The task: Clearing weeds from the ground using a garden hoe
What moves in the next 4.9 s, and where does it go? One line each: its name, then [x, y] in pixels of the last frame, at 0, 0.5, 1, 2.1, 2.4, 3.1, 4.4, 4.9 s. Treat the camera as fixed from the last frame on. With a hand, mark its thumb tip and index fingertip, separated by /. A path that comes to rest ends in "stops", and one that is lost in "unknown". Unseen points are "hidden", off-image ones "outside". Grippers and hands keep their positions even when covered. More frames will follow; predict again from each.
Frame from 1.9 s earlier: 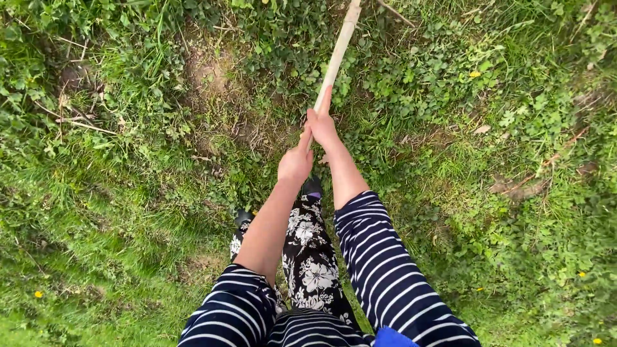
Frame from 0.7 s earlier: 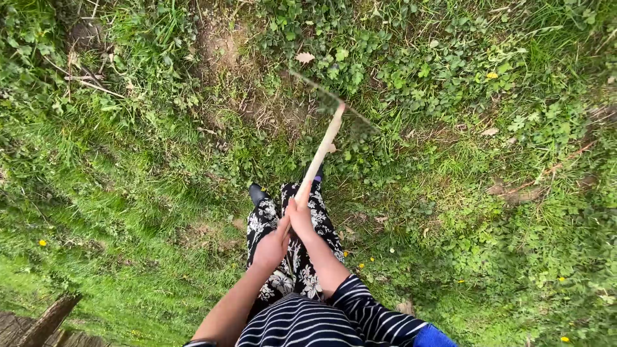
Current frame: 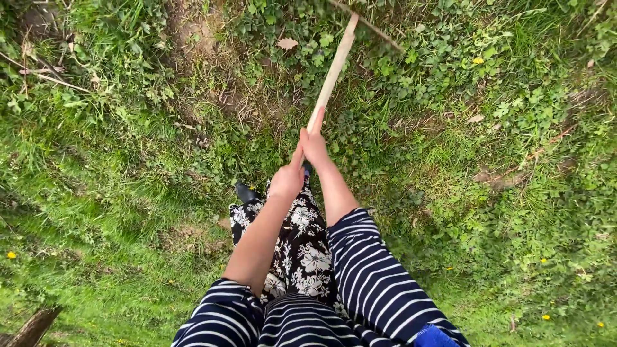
wooden-handled garden hoe: [334, 72] [289, 153] [263, 195] [310, 140] [298, 158] [260, 231] [210, 121] [195, 192]
left hand: [303, 170]/[301, 144] [265, 228]/[264, 205] [238, 261]/[239, 237] [283, 206]/[285, 185] [269, 227]/[270, 207] [246, 292]/[244, 270] [202, 214]/[198, 192] [183, 269]/[184, 247]
right hand: [300, 127]/[320, 110] [249, 195]/[264, 189] [221, 233]/[236, 232] [274, 182]/[277, 185] [261, 200]/[267, 201] [230, 270]/[252, 254] [183, 184]/[201, 163] [163, 242]/[184, 221]

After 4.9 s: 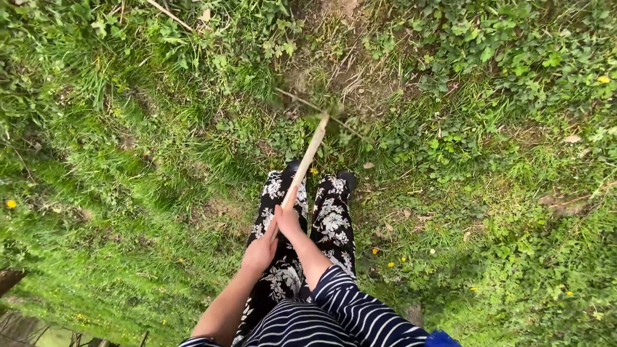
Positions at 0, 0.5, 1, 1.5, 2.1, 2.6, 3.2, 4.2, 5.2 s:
wooden-handled garden hoe: [308, 157] [308, 149] [289, 34] [270, 75] [274, 98] [271, 107] [286, 184] [343, 159] [325, 207]
left hand: [276, 241]/[276, 217] [275, 242]/[275, 219] [284, 141]/[274, 114] [263, 184]/[254, 158] [265, 198]/[259, 175] [264, 206]/[259, 185] [273, 273]/[270, 249] [302, 229]/[305, 208] [277, 271]/[283, 252]
right hand: [275, 206]/[296, 187] [271, 207]/[295, 185] [267, 99]/[287, 67] [251, 148]/[267, 120] [250, 165]/[269, 136] [243, 171]/[256, 177] [260, 246]/[279, 218] [296, 207]/[306, 206] [286, 249]/[309, 232]

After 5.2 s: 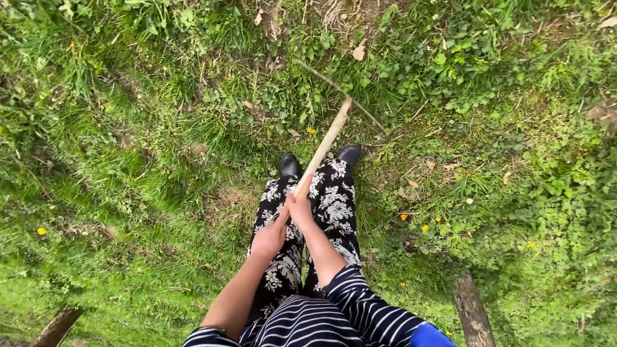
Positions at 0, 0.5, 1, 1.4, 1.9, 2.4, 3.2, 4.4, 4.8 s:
wooden-handled garden hoe: [325, 145] [421, 43] [383, 88] [338, 151] [392, 128] [482, 52] [412, 116] [390, 74] [364, 90]
left hand: [285, 227]/[289, 206] [366, 141]/[370, 118] [341, 182]/[341, 160] [309, 230]/[308, 207] [331, 208]/[337, 189] [406, 141]/[414, 117] [362, 194]/[364, 173] [341, 169]/[345, 147] [320, 180]/[323, 158]
right hand: [287, 195]/[312, 174] [367, 96]/[385, 88] [345, 148]/[367, 125] [310, 198]/[330, 175] [340, 171]/[363, 159] [428, 99]/[458, 82] [375, 159]/[394, 145] [346, 125]/[368, 107] [315, 139]/[329, 138]

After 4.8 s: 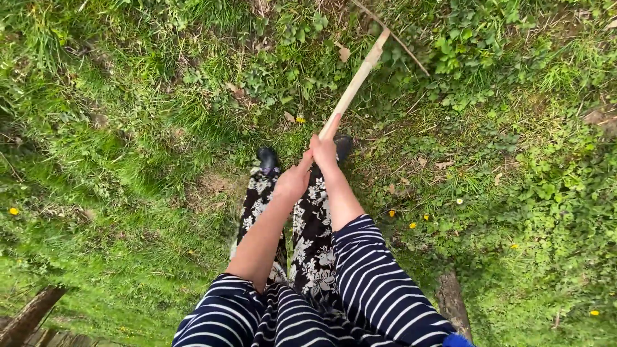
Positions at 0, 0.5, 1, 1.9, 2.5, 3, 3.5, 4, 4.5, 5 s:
wooden-handled garden hoe: [359, 78] [316, 128] [285, 172] [298, 69] [279, 124] [261, 192] [275, 98] [239, 61] [214, 104] [203, 163]
left hand: [307, 173]/[312, 150] [277, 207]/[281, 186] [242, 243]/[248, 222] [268, 164]/[269, 140] [253, 213]/[252, 191] [247, 261]/[247, 240] [245, 198]/[245, 176] [216, 160]/[214, 137] [182, 194]/[183, 170] [163, 238]/[169, 217]
right hand: [302, 130]/[318, 129] [272, 175]/[290, 162] [248, 216]/[273, 195] [255, 121]/[275, 110] [244, 178]/[263, 162] [237, 235]/[255, 210] [237, 161]/[256, 143] [198, 126]/[219, 112] [174, 160]/[191, 161] [163, 206]/[190, 189]

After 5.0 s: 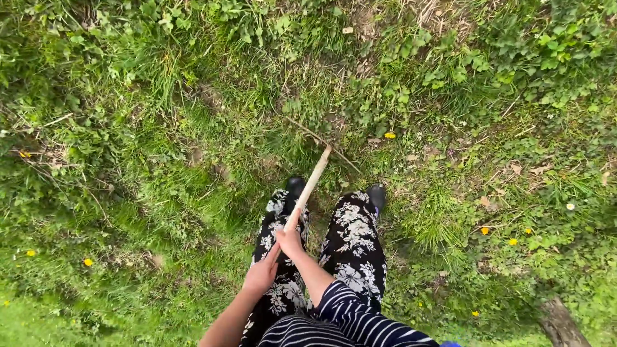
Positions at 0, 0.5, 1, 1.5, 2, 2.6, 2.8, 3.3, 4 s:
wooden-handled garden hoe: [311, 183] [338, 113] [335, 78] [308, 140] [286, 199] [378, 124] [388, 115] [372, 150] [344, 221]
left hand: [276, 266]/[279, 243] [291, 209]/[296, 188] [313, 159]/[314, 136] [281, 228]/[282, 205] [255, 282]/[261, 257] [331, 192]/[339, 174] [347, 179]/[356, 158] [327, 226]/[334, 205] [321, 299]/[324, 276]
right hand: [278, 229]/[302, 210] [300, 167]/[319, 153] [315, 115]/[329, 99] [275, 187]/[291, 174] [259, 242]/[276, 225] [349, 154]/[357, 149] [367, 138]/[378, 129] [342, 191]/[355, 180] [325, 260]/[332, 246]

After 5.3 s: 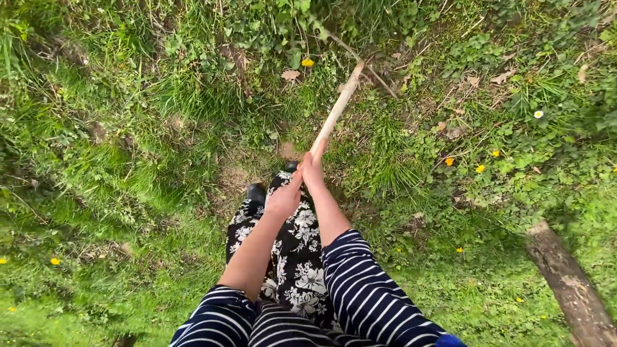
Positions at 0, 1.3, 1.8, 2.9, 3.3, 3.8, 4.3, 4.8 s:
wooden-handled garden hoe: [336, 110] [282, 200] [324, 187] [372, 151] [339, 193] [355, 169] [358, 117] [315, 163]
left hand: [299, 192]/[304, 167] [250, 266]/[254, 243] [278, 257]/[284, 236] [327, 224]/[332, 203] [300, 263]/[305, 241] [311, 242]/[316, 220] [323, 191]/[327, 168] [277, 231]/[283, 209]
right hand: [307, 153]/[324, 140] [255, 240]/[269, 225] [287, 225]/[302, 213] [339, 189]/[354, 178] [313, 229]/[326, 216] [325, 207]/[340, 195] [331, 155]/[347, 141] [285, 196]/[303, 183]

